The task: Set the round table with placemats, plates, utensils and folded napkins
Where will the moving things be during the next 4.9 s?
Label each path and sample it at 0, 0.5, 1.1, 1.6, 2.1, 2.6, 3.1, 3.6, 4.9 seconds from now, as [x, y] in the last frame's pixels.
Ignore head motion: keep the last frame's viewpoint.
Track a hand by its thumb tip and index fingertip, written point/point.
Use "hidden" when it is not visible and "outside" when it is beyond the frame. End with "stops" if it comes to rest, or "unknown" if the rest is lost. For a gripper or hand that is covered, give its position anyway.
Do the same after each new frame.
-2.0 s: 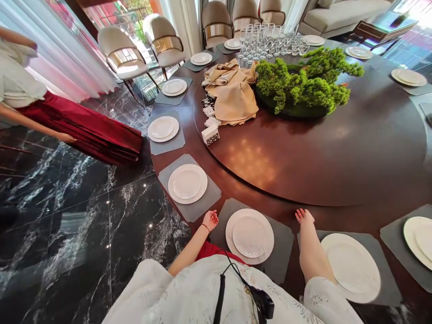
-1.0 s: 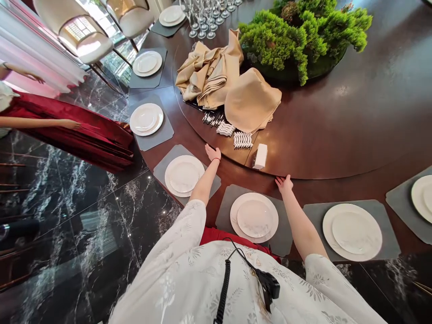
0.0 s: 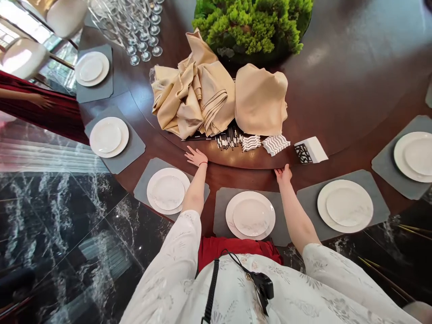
bunch of wavy white chopstick rests: [251, 142] [251, 142] [241, 149] [242, 152] [247, 144] [247, 145] [228, 160] [223, 184] [239, 190]
second bunch of wavy white chopstick rests: [275, 144] [275, 144] [255, 154] [264, 154] [264, 154] [264, 154] [267, 147] [265, 143] [243, 190]
left hand: [196, 150]/[187, 147] [206, 145]/[195, 138] [238, 156]/[237, 144] [239, 159]/[240, 148] [245, 154]/[244, 141] [246, 153]/[244, 141] [232, 158]/[229, 156] [217, 173]/[226, 171] unknown
right hand: [287, 163]/[284, 164] [268, 158]/[269, 160] [250, 146]/[259, 130] [255, 128]/[251, 117] unknown

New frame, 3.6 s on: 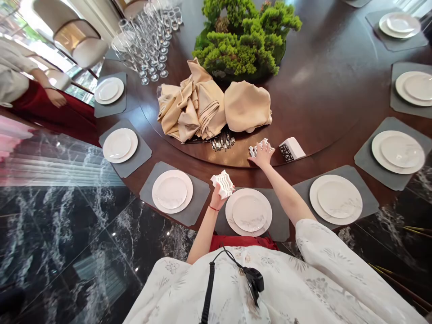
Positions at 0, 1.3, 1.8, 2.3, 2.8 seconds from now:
bunch of wavy white chopstick rests: [223, 184] [237, 188] [237, 226] [244, 250] [242, 246]
second bunch of wavy white chopstick rests: [261, 148] [242, 191] hidden hidden hidden
white chopstick rest: hidden hidden hidden [289, 262] [276, 191]
right hand: [249, 156]/[258, 143] [235, 193]/[238, 180] [239, 231]/[236, 211] [280, 258]/[268, 250] [275, 191]/[274, 190]

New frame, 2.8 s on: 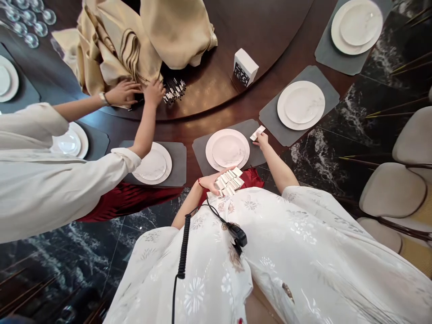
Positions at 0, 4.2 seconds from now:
bunch of wavy white chopstick rests: [229, 182] [243, 175]
white chopstick rest: [257, 133] [174, 151]
left hand: [221, 197]/[235, 167] [240, 196]/[250, 164]
right hand: [256, 134]/[255, 134] [232, 136]/[233, 137]

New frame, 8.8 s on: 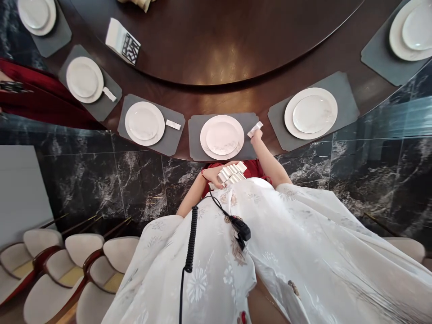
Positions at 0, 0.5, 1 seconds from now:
right hand: [252, 127]/[250, 126] [248, 129]/[250, 132] [243, 134]/[242, 133]

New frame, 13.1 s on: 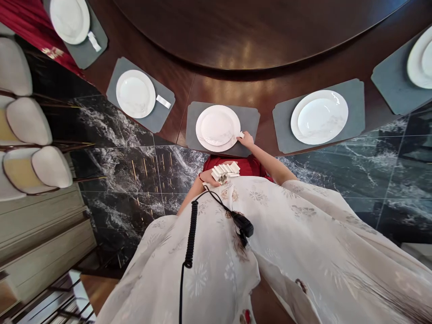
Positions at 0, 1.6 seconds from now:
white chopstick rest: [238, 134] [248, 121]
right hand: [239, 137]/[242, 135] [254, 125]/[254, 120]

